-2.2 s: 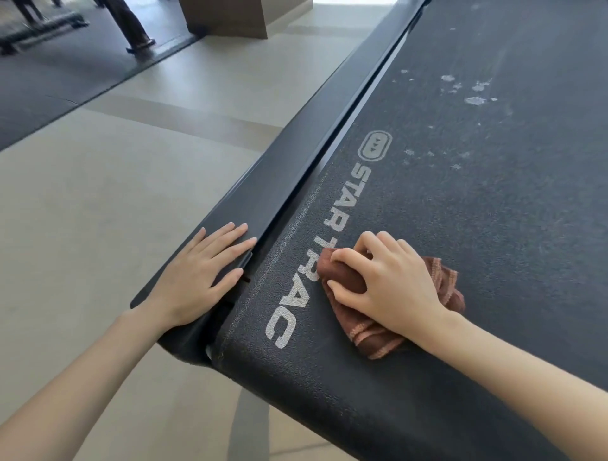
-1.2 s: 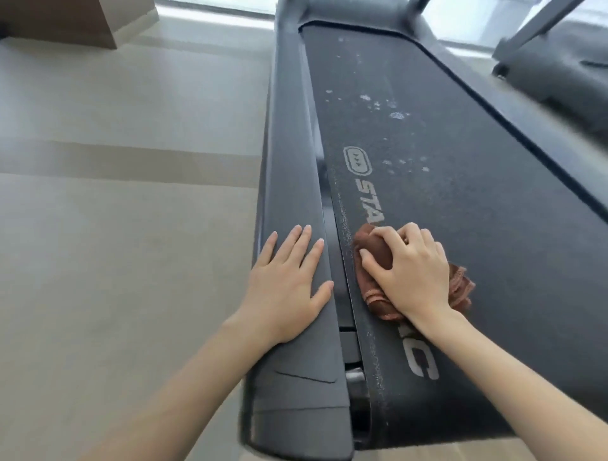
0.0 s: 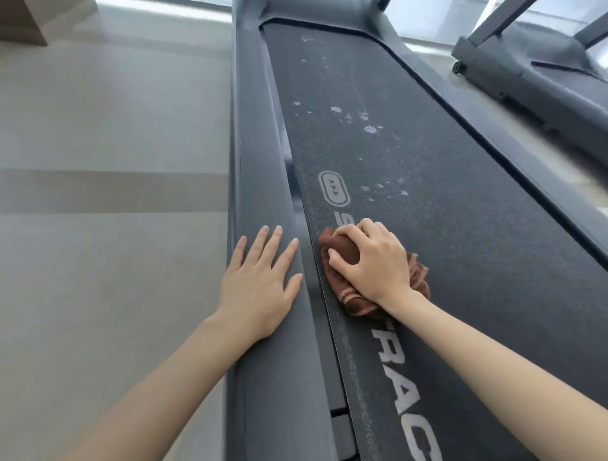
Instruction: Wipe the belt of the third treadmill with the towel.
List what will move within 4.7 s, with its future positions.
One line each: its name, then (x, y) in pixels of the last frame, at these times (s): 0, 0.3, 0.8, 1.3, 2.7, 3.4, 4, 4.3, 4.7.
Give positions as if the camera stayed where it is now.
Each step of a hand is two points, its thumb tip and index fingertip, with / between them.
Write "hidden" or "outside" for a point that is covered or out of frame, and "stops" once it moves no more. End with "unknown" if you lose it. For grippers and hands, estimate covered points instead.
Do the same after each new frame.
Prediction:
brown towel: (369, 271) (362, 253) (354, 256) (338, 252) (389, 196) (349, 193) (312, 162) (332, 167) (325, 163)
left hand: (300, 266)/(296, 226) (308, 237)/(307, 201) (302, 205)/(310, 182) (282, 204)/(310, 195) (304, 151)/(327, 147) (300, 130)/(329, 129) (295, 129)/(327, 131) (293, 126)/(326, 126) (296, 129)/(325, 126)
right hand: (331, 249)/(341, 240) (326, 229)/(333, 222) (325, 230)/(336, 223) (322, 223)/(337, 225) (372, 175)/(381, 173) (346, 180)/(360, 181) (298, 150)/(325, 153) (323, 155)/(342, 152) (316, 156)/(332, 150)

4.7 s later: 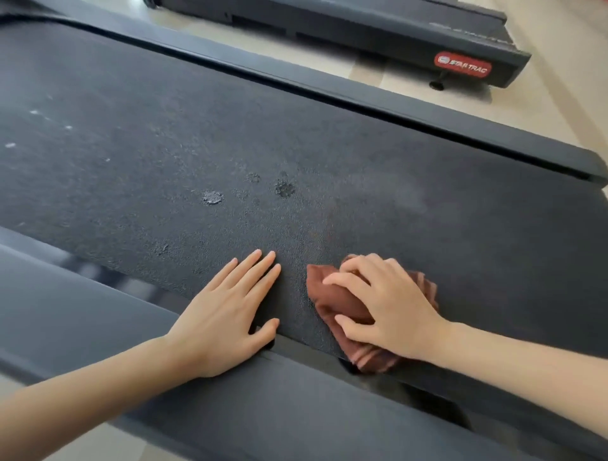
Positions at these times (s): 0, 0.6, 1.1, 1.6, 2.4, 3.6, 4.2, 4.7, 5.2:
brown towel: (366, 310) (388, 231) (343, 204) (304, 177) (320, 226) (302, 295) (292, 300) (238, 295) (260, 199)
left hand: (280, 316)/(282, 255) (280, 298)/(287, 246) (281, 289)/(280, 249) (275, 290)/(274, 258) (259, 294)/(262, 260) (199, 337)/(224, 313) (171, 336)/(200, 310) (106, 284)/(117, 241) (106, 279)/(119, 238)
right hand: (339, 311)/(332, 278) (361, 224)/(363, 206) (314, 193)/(320, 177) (272, 164)/(280, 150) (290, 222)/(287, 205) (266, 291)/(262, 268) (255, 298)/(251, 273) (196, 304)/(192, 281) (219, 182)/(233, 166)

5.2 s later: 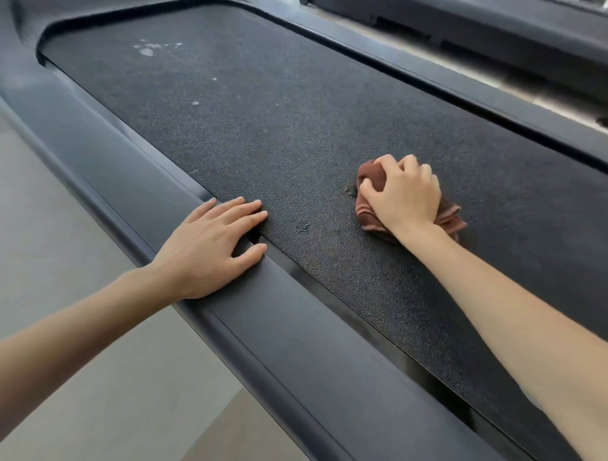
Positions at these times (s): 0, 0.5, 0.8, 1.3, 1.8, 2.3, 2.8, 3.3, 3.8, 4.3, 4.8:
brown towel: (401, 203) (380, 192) (332, 243) (380, 224) (455, 216) (458, 208) (440, 247) (361, 166) (382, 155) (327, 187) (335, 139)
left hand: (266, 242)/(272, 205) (267, 244)/(270, 205) (267, 245)/(268, 206) (268, 244)/(269, 206) (298, 245)/(294, 204) (300, 225)/(289, 187) (302, 225)/(291, 187) (279, 217)/(293, 183) (242, 202)/(273, 177) (240, 202)/(267, 176) (231, 208)/(255, 196)
right hand: (366, 176)/(381, 164) (343, 168)/(355, 156) (288, 227)/(294, 208) (340, 206)/(349, 190) (424, 187)/(439, 175) (427, 185)/(436, 169) (412, 240)/(400, 215) (330, 150)/(341, 136) (355, 129)/(374, 124) (305, 174)/(314, 160) (310, 124)/(318, 114)

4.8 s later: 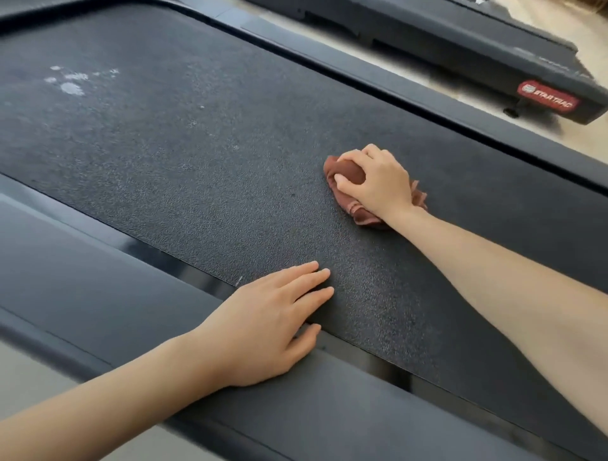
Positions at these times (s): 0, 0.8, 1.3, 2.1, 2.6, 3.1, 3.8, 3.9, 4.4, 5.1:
brown towel: (369, 191) (362, 308) (308, 298) (284, 199) (305, 186) (297, 192) (308, 204) (309, 207) (316, 208) (224, 192)
left hand: (316, 326)/(325, 293) (163, 275)/(174, 238) (165, 275)/(176, 240) (164, 275)/(175, 239) (165, 274)/(176, 240) (163, 275)/(176, 238) (163, 273)/(179, 238) (162, 272)/(179, 237) (212, 260)/(212, 214) (60, 204)/(105, 186)
right hand: (337, 177)/(340, 161) (324, 301)/(320, 274) (265, 299)/(264, 269) (242, 182)/(252, 166) (270, 165)/(277, 152) (263, 181)/(261, 163) (277, 199)/(271, 182) (276, 205)/(269, 184) (274, 207)/(274, 183) (191, 187)/(196, 168)

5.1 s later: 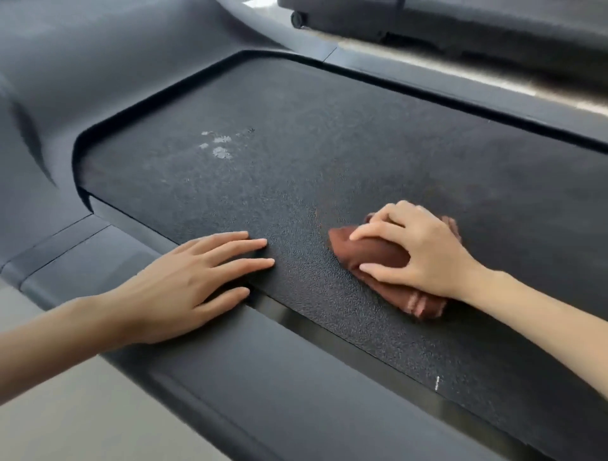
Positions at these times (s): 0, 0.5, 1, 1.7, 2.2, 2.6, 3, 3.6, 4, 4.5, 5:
brown towel: (394, 264) (367, 228) (370, 263) (327, 281) (332, 301) (368, 295) (351, 244) (322, 167) (341, 170) (305, 248) (286, 217)
left hand: (249, 288)/(276, 261) (250, 274)/(271, 237) (252, 271)/(271, 239) (231, 262)/(247, 226) (229, 264)/(245, 228) (233, 265)/(245, 231) (232, 267)/(244, 233) (228, 259)/(246, 226) (155, 245)/(186, 213) (159, 245)/(186, 216) (167, 247)/(174, 208)
right hand: (360, 261)/(354, 234) (330, 202)/(345, 186) (342, 254)/(339, 233) (286, 277)/(289, 255) (289, 302)/(291, 277) (339, 295)/(335, 270) (311, 237)/(316, 215) (283, 152)/(298, 137) (306, 156)/(314, 143) (276, 249)/(275, 227) (247, 198)/(262, 179)

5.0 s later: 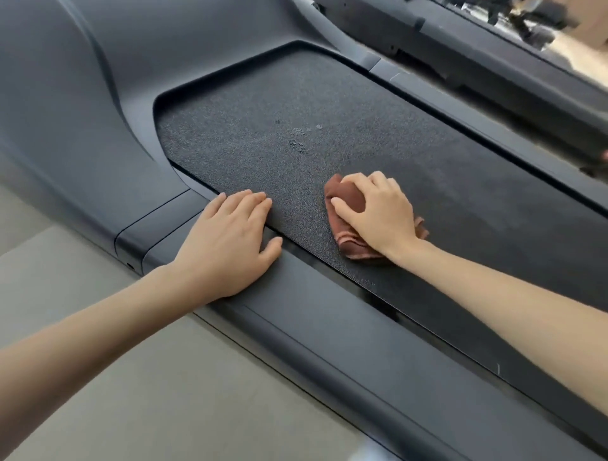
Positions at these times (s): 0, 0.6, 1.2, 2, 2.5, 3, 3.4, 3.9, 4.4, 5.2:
brown towel: (368, 220) (313, 199) (353, 154) (326, 153) (283, 148) (303, 138) (309, 179) (305, 206) (304, 202) (247, 168)
left hand: (283, 235)/(271, 196) (222, 205)/(213, 173) (251, 193)/(245, 165) (252, 194)/(255, 164) (206, 178)/(210, 157) (207, 181)/(209, 159) (208, 183)/(209, 161) (210, 187)/(201, 159) (209, 188)/(200, 160) (157, 166)/(153, 136)
right hand: (335, 197)/(345, 181) (277, 192)/(279, 176) (325, 131)/(336, 122) (297, 142)/(296, 125) (247, 135)/(251, 117) (270, 121)/(280, 108) (281, 174)/(276, 159) (284, 211)/(267, 193) (269, 196)/(267, 176) (205, 158)/(205, 144)

